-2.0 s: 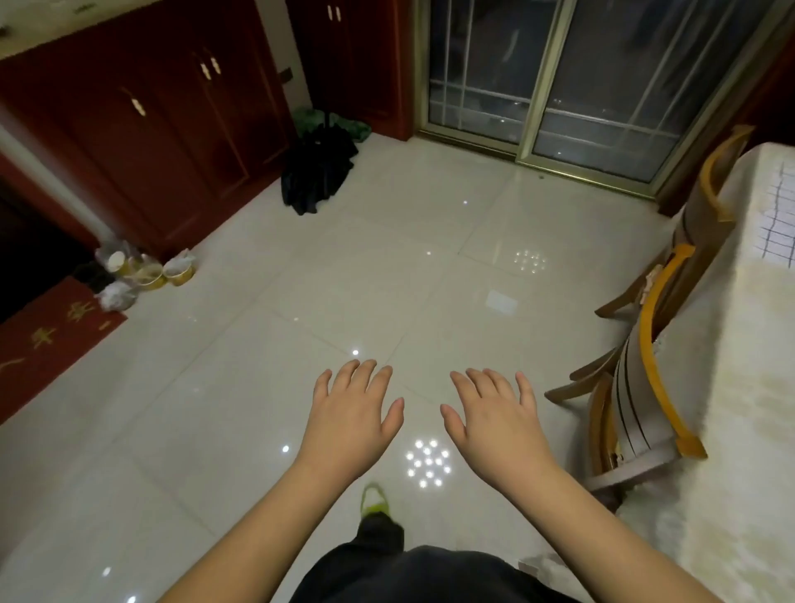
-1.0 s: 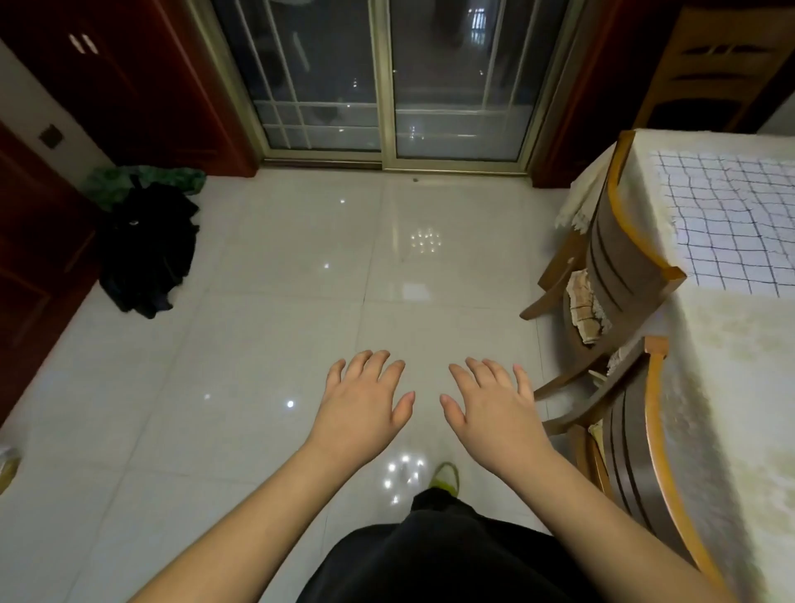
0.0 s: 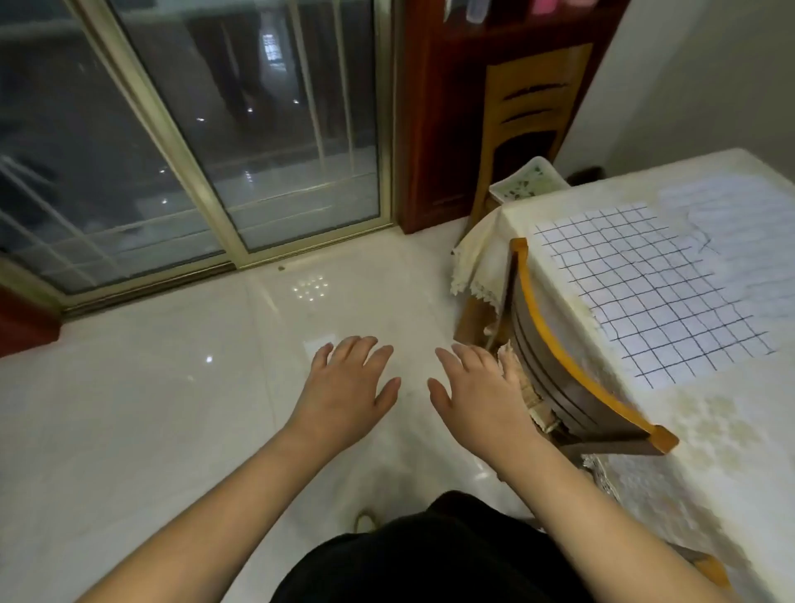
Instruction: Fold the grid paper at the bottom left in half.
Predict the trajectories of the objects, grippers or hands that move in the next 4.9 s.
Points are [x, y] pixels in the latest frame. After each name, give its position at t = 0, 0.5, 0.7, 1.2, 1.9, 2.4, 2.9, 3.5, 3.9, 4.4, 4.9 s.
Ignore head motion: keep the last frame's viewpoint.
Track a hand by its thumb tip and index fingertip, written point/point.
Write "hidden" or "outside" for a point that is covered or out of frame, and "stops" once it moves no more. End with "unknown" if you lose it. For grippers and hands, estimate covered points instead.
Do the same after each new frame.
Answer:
white paper with black grid: [646, 288] [646, 288] [646, 288] [646, 288] [646, 288] [646, 288] [646, 288] [633, 275] [630, 279] [634, 275] [648, 262]
left hand: [397, 376]/[388, 348] [508, 253]/[503, 246] [542, 225]/[536, 220] [610, 203]/[615, 208] [626, 232]/[643, 240] [627, 252]/[642, 265] [641, 248]/[654, 262] [688, 255]/[700, 263] [700, 263]/[704, 266] [710, 264]/[702, 266] [728, 237]/[724, 244]
right hand: [430, 375]/[439, 344] [534, 261]/[539, 252] [581, 231]/[590, 224] [617, 229]/[628, 244] [582, 255]/[602, 262] [583, 268]/[600, 283] [582, 274]/[579, 302] [583, 286]/[580, 300] [588, 287]/[581, 292] [593, 290]/[587, 289] [604, 277]/[599, 281]

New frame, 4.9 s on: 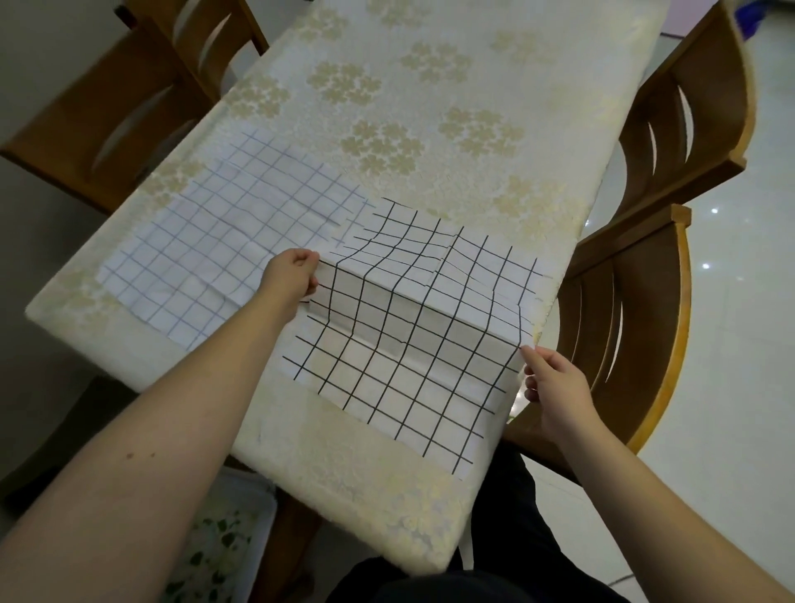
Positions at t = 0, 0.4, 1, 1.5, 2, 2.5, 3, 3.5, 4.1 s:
white paper with black grid: [419, 317] [405, 333] [381, 253] [395, 335] [398, 348] [393, 357] [391, 353] [394, 356] [425, 349]
left hand: [313, 256]/[315, 258] [287, 234]/[289, 236] [200, 203]/[204, 207] [269, 362]/[272, 364] [294, 380]/[284, 373] [289, 394]/[281, 385] [292, 412]/[284, 405] [287, 406]/[279, 397] [364, 398]/[370, 399]
right hand: [524, 347]/[518, 351] [542, 321]/[529, 323] [551, 270]/[533, 269] [481, 399]/[483, 410] [490, 425]/[503, 404] [460, 403]/[470, 372] [380, 411]/[374, 370] [407, 392]/[401, 349] [413, 401]/[401, 370]

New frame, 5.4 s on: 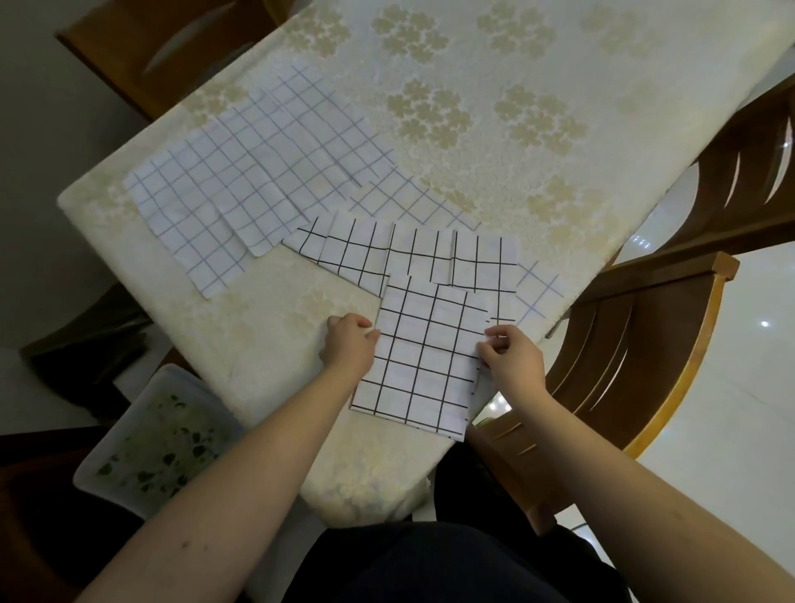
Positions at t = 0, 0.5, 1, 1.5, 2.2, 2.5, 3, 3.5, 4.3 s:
white paper with black grid: [422, 356] [421, 354] [420, 354] [420, 356] [419, 355] [411, 384] [403, 392] [398, 388] [405, 397]
left hand: [374, 329]/[366, 327] [376, 327]/[369, 324] [380, 326]/[367, 320] [389, 306]/[382, 301] [384, 303]/[387, 293] [357, 347]/[361, 342] [347, 383]/[356, 386] [372, 367]/[368, 338] [372, 363]/[368, 351]
right hand: [481, 343]/[485, 332] [440, 371]/[442, 349] [415, 418]/[430, 357] [417, 412]/[430, 359] [430, 440]/[415, 404] [428, 443]/[415, 408] [461, 438]/[444, 433] [412, 362]/[416, 340] [439, 367]/[453, 368]

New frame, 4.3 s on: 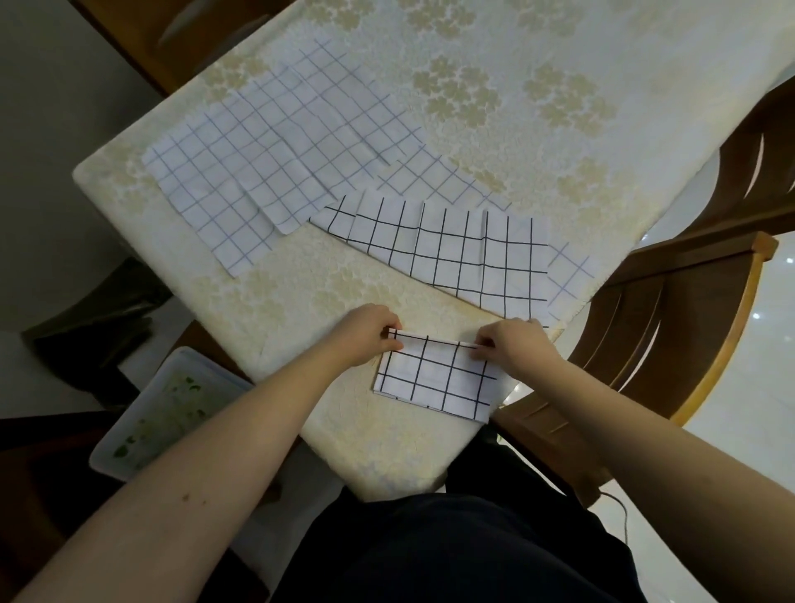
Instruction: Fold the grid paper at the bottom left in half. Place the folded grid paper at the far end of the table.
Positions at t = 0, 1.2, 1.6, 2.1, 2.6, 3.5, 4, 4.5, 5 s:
white paper with black grid: [437, 375] [483, 423] [667, 563] outside outside outside outside outside outside
left hand: [404, 342]/[398, 331] [418, 387]/[418, 382] [582, 503]/[586, 502] outside outside outside outside outside outside
right hand: [471, 346]/[485, 348] [557, 438]/[538, 437] outside/[746, 588] outside outside outside outside outside outside

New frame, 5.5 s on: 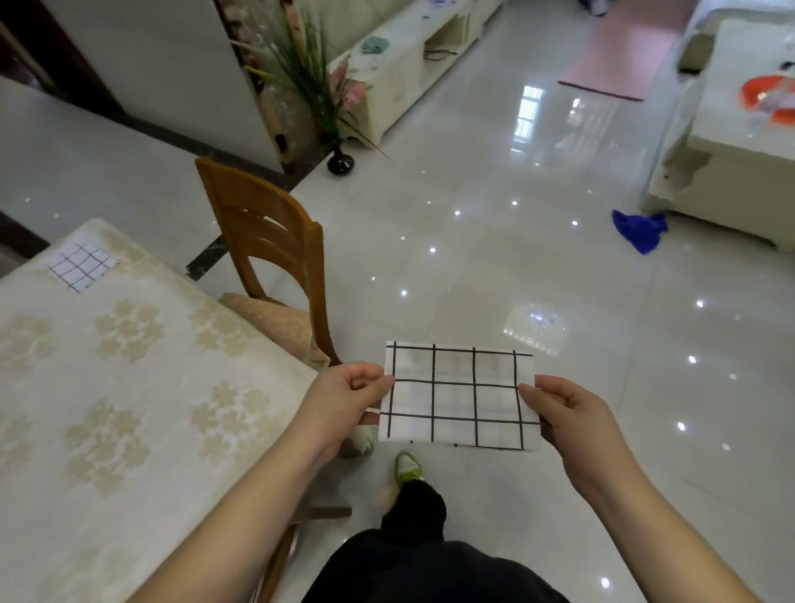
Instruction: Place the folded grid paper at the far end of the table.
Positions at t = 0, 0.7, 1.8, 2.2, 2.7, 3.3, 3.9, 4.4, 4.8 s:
white paper with black grid: [457, 395] [390, 224] [324, 118] [277, 105] [233, 85] [154, 108] [81, 151] [62, 206] [67, 247]
left hand: [391, 377]/[393, 377] [338, 226]/[342, 228] [291, 132]/[295, 133] [248, 122]/[253, 123] [211, 100]/[217, 100] [144, 129]/[151, 128] [86, 175]/[92, 174] [86, 223]/[90, 225] [87, 268]/[91, 272]
right hand: [519, 386]/[525, 378] [434, 206]/[437, 202] [346, 96]/[345, 100] [293, 87]/[292, 88] [242, 73]/[241, 76] [151, 97]/[149, 98] [68, 143]/[64, 145] [44, 200]/[40, 210] [54, 243]/[46, 241]

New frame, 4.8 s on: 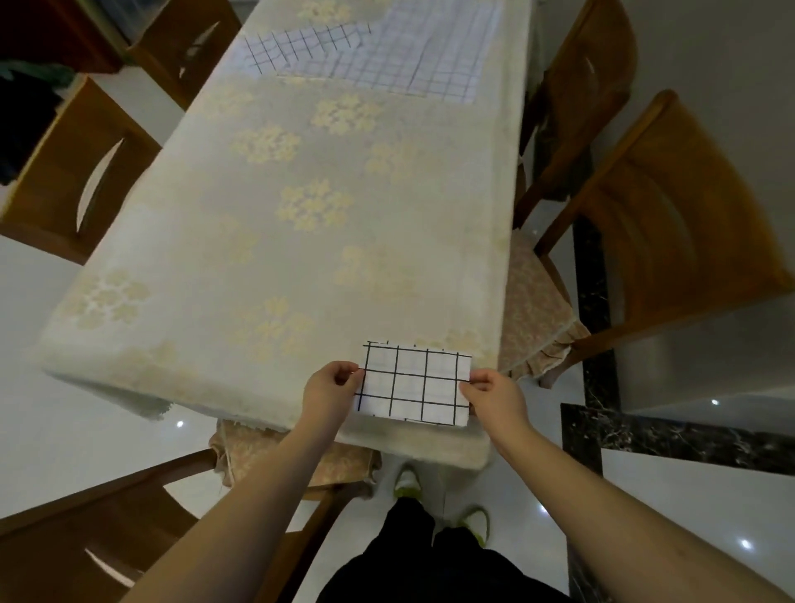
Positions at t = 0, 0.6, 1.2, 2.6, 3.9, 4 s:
left hand: [358, 368]/[358, 368] [362, 362]/[359, 361] [395, 370]/[398, 340] [378, 483]/[353, 424] outside outside
right hand: [459, 385]/[463, 381] [459, 381]/[464, 377] [405, 366]/[417, 346] [418, 451]/[411, 409] outside outside

